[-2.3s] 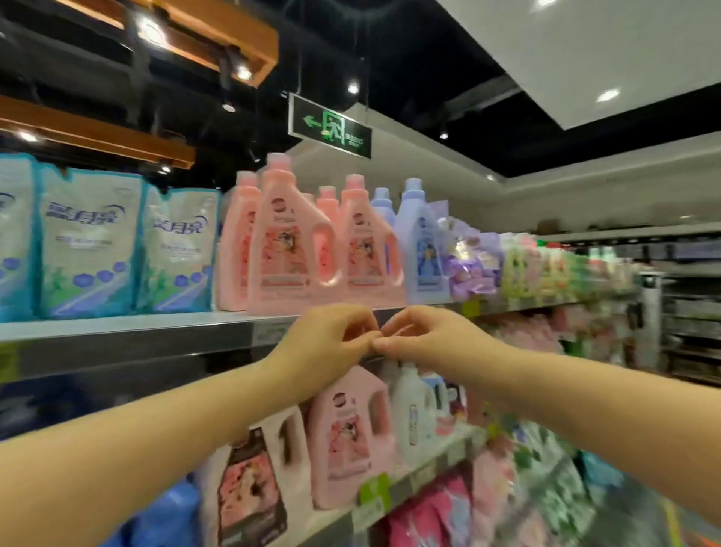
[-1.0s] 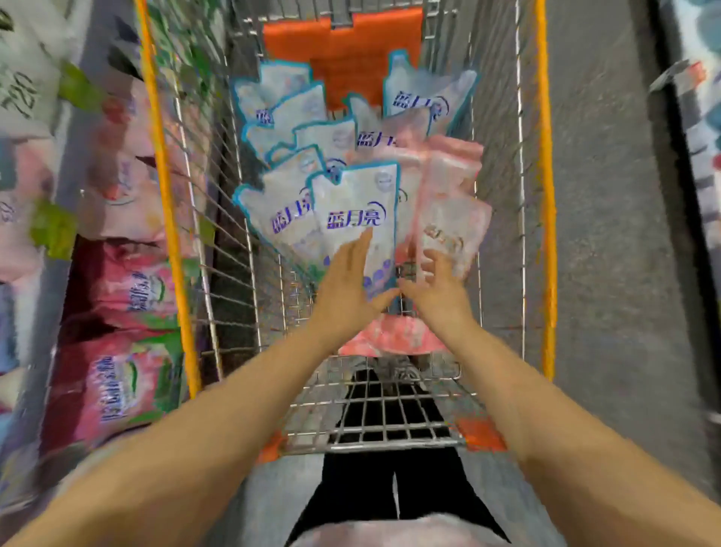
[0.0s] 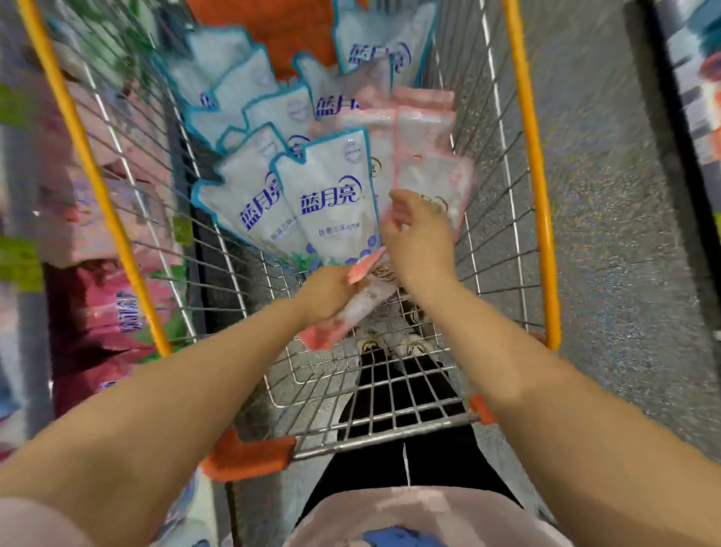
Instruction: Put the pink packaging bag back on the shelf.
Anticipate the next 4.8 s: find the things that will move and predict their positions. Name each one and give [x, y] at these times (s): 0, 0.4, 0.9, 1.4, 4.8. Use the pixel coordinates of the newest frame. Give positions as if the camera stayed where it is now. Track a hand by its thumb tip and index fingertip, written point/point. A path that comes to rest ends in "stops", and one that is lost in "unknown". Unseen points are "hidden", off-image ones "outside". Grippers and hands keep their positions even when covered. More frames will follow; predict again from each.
pink and white detergent pouch: [353, 301] [263, 154] hidden hidden hidden
left hand: [367, 277]/[367, 289] [269, 152]/[292, 124] unknown
right hand: [387, 218]/[387, 194] [305, 132]/[347, 24] unknown

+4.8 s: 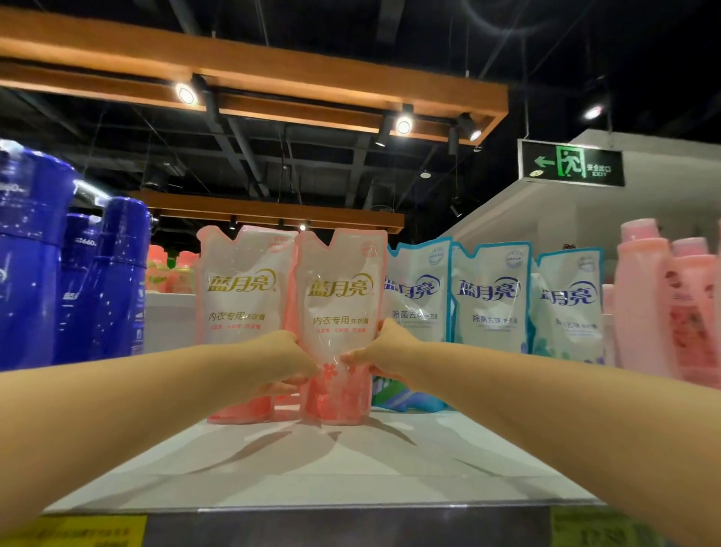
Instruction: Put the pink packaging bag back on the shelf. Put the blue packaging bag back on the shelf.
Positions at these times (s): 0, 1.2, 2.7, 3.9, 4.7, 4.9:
pink and white detergent pouch: [340, 327] [380, 327] stops
left hand: [320, 375]/[313, 351] [400, 341]/[386, 309] unknown
right hand: [332, 360]/[359, 336] [416, 368]/[423, 316] unknown

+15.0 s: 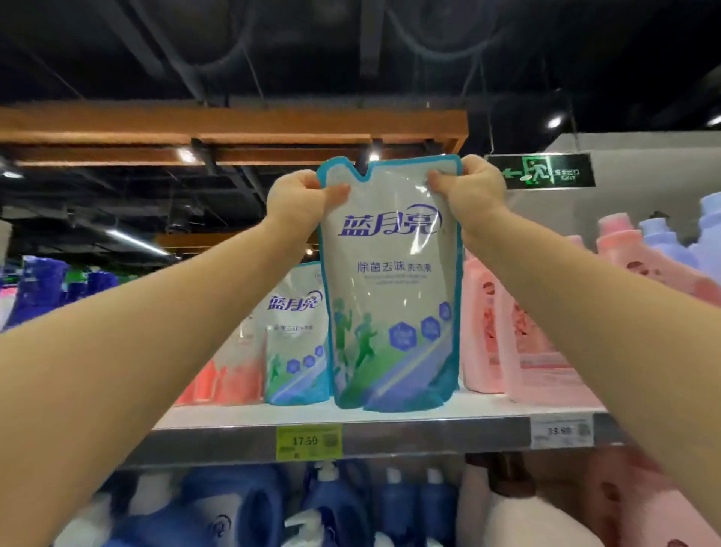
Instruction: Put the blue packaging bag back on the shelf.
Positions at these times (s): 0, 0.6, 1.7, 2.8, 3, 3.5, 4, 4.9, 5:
blue and white detergent pouch: [392, 284] [375, 329] stops
left hand: [350, 181]/[344, 181] [349, 259]/[343, 262] [363, 369]/[328, 327] [364, 349]/[356, 331] [394, 351]/[393, 335] unknown
right hand: [424, 171]/[436, 171] [400, 250]/[406, 255] [374, 378]/[392, 374] [367, 344]/[382, 324] [399, 356]/[405, 338] unknown

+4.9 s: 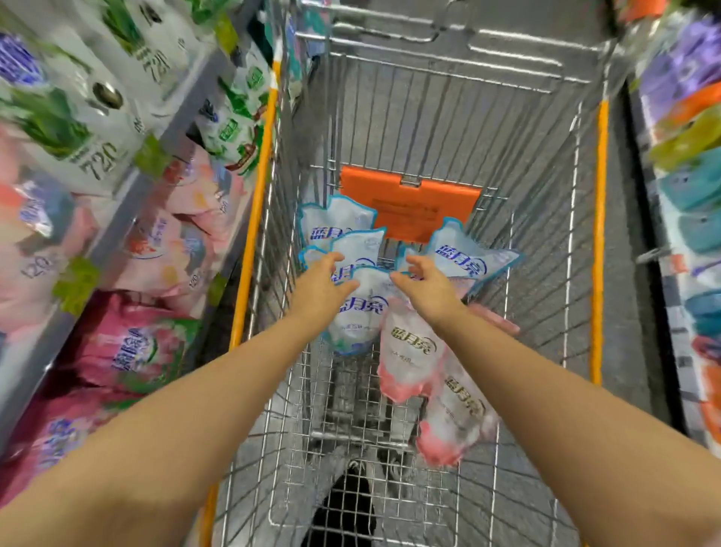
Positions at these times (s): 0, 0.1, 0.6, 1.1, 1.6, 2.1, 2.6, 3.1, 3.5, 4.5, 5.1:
blue and white detergent pouch: [359, 310] [359, 310] [358, 319] [370, 323] outside hidden hidden hidden hidden hidden hidden
left hand: [357, 283]/[342, 260] [355, 287]/[340, 267] [328, 294]/[329, 302] [324, 302]/[323, 304] unknown
right hand: [387, 273]/[402, 259] [383, 276]/[399, 261] [389, 302]/[400, 303] [413, 306]/[433, 311] unknown

